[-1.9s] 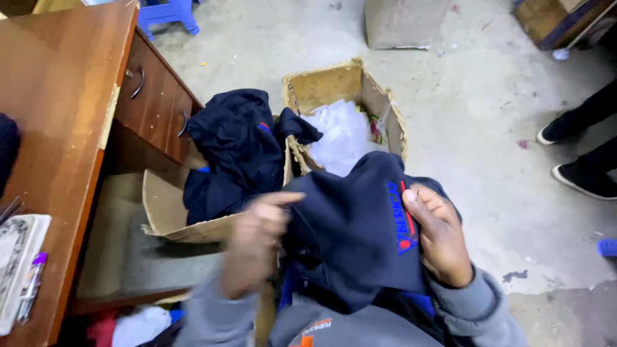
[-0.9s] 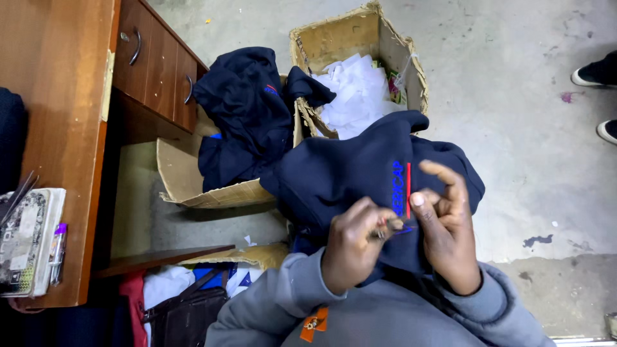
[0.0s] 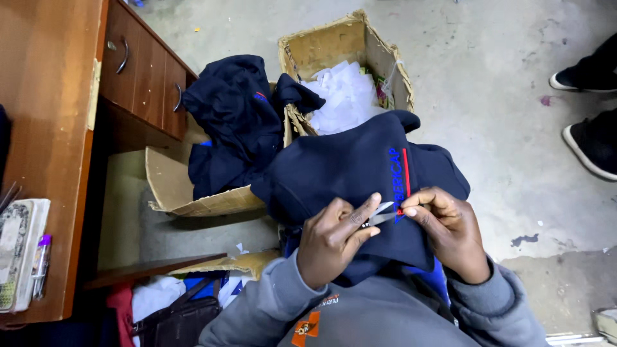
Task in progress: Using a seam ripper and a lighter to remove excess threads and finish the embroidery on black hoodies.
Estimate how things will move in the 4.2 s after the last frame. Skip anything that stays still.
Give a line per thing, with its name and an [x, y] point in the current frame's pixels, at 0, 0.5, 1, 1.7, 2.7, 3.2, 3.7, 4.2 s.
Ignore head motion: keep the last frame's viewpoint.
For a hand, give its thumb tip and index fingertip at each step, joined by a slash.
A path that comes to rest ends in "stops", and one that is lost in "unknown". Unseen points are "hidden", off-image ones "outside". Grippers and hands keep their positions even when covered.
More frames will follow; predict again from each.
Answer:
red-handled thread snips: [376, 217] [381, 219] [384, 221] [381, 226] [374, 228] [382, 230] [362, 230] [362, 230]
left hand: [376, 230]/[376, 198] [379, 232]/[381, 206] [383, 234]/[380, 208] [384, 235]/[382, 208] [373, 233]/[375, 212] [379, 238]/[384, 217] [366, 239]/[365, 214] [365, 236]/[367, 214]
right hand: [408, 208]/[404, 206] [406, 206]/[401, 209] [410, 205]/[407, 211] [413, 199]/[420, 203] [405, 208]/[414, 208] [409, 212]/[411, 216] [403, 207]/[393, 222] [400, 210]/[398, 232]

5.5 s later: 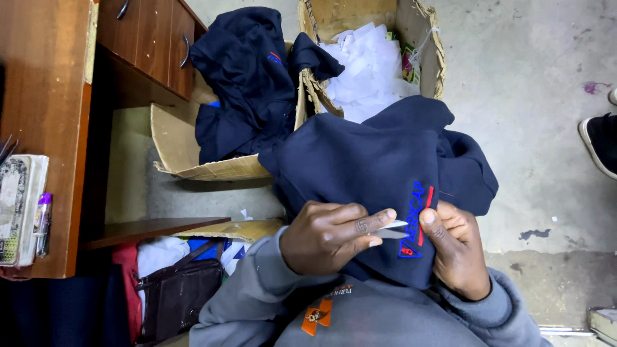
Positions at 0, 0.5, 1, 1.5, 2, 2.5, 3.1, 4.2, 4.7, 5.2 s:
red-handled thread snips: [384, 229] [385, 225] [389, 225] [388, 240] [389, 238] [396, 237] [394, 233] [389, 229] [392, 228] [382, 233]
left hand: [380, 240]/[391, 214] [381, 230]/[390, 210] [381, 233]/[391, 212] [382, 250]/[396, 224] [382, 246]/[396, 222] [391, 243]/[399, 226] [384, 244]/[394, 221] [383, 238]/[394, 214] stops
right hand: [423, 212]/[408, 222] [419, 214]/[403, 226] [420, 214]/[407, 229] [424, 207]/[413, 230] [423, 208]/[413, 228] [419, 210]/[420, 235] [423, 217]/[407, 222] [423, 223]/[411, 226] [420, 226]/[412, 239] [422, 230]/[405, 227]

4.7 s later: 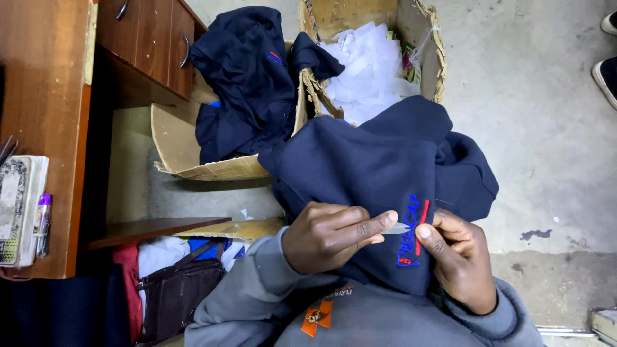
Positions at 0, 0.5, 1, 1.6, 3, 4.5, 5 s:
red-handled thread snips: [390, 229] [381, 234] [381, 233] [382, 230] [374, 223] [383, 224] [385, 224]
left hand: [381, 236]/[393, 217] [377, 246]/[389, 216] [374, 242]/[389, 217] [382, 241]/[391, 214] [377, 232]/[383, 206] [379, 234]/[393, 208] [380, 234]/[394, 209]
right hand: [420, 227]/[411, 240] [421, 231]/[404, 227] [419, 229]/[403, 227] [420, 228]/[410, 211] [414, 208]/[418, 222] [418, 216]/[411, 225] [418, 216]/[408, 224]

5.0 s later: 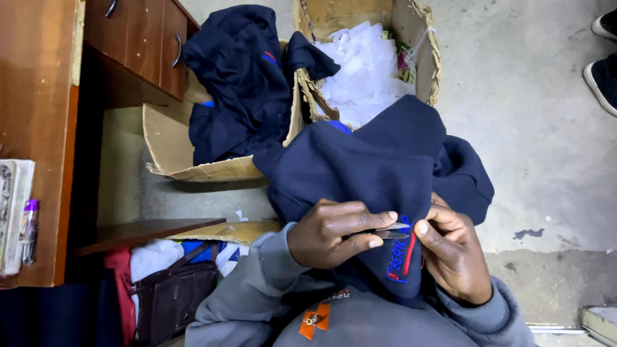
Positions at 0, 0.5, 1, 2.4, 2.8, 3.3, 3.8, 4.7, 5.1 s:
dark hoodie with embroidered logo: [372, 176] [372, 177] [382, 181] [356, 182] [355, 194] [358, 184] stops
red-handled thread snips: [384, 231] [387, 229] [384, 211] [39, 155] stops
purple lighter: [29, 218] [29, 218] [29, 218] [19, 216] [9, 219] [333, 195] [338, 225] [357, 223] [326, 252]
left hand: [379, 241]/[392, 215] [384, 238]/[393, 215] [389, 216]/[390, 191] [54, 212]/[39, 204] [54, 221]/[61, 211] [349, 199]/[350, 199] [342, 203]/[339, 233] [352, 210]/[356, 227] [333, 256]/[347, 240]
right hand: [417, 222]/[406, 229] [415, 222]/[401, 222] [442, 215]/[431, 196] [369, 221]/[373, 193] [355, 232]/[353, 217] [358, 247]/[361, 189] [359, 234]/[354, 217] [363, 232]/[362, 211] [372, 241]/[372, 201]

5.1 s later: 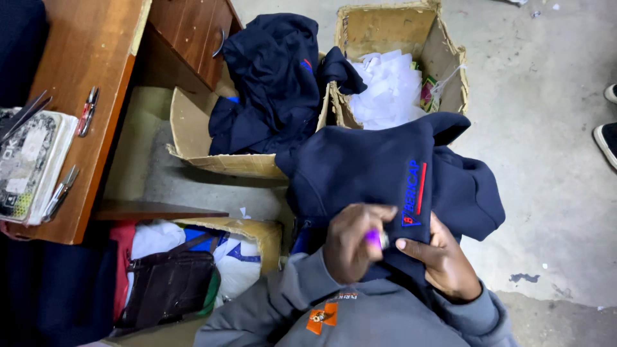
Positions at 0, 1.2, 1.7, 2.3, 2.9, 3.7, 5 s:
dark hoodie with embroidered logo: [390, 186] [390, 183] [391, 182] [391, 183] [391, 183] [390, 184] [421, 211]
purple lighter: [374, 238] [394, 228] [390, 227] [393, 224] [400, 229] [390, 216] [390, 184]
left hand: [376, 244]/[382, 236] [388, 216]/[375, 241] [387, 210]/[375, 242] [387, 209]/[384, 239] [397, 216]/[390, 239] [385, 200]/[374, 228] [391, 191]/[406, 181]
right hand: [397, 245]/[400, 208] [398, 250]/[402, 213] [396, 248]/[401, 210] [395, 246]/[401, 208] [397, 247]/[402, 211] [392, 243]/[386, 217] [521, 256]/[509, 236]

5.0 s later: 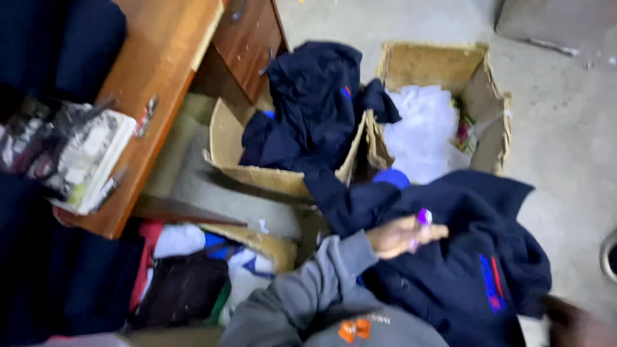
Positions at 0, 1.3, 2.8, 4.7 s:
dark hoodie with embroidered logo: [453, 260] [452, 240] hidden hidden
dark hoodie with embroidered logo: [316, 94] hidden [507, 294] [432, 229]
purple lighter: [422, 226] outside [532, 250] [70, 162]
left hand: [423, 234]/[440, 226] [331, 0]/[283, 8] [505, 234]/[509, 221] [151, 192]/[149, 182]
right hand: [559, 325]/[545, 299] [458, 204]/[456, 182] [559, 284]/[533, 264] [500, 270]/[498, 240]

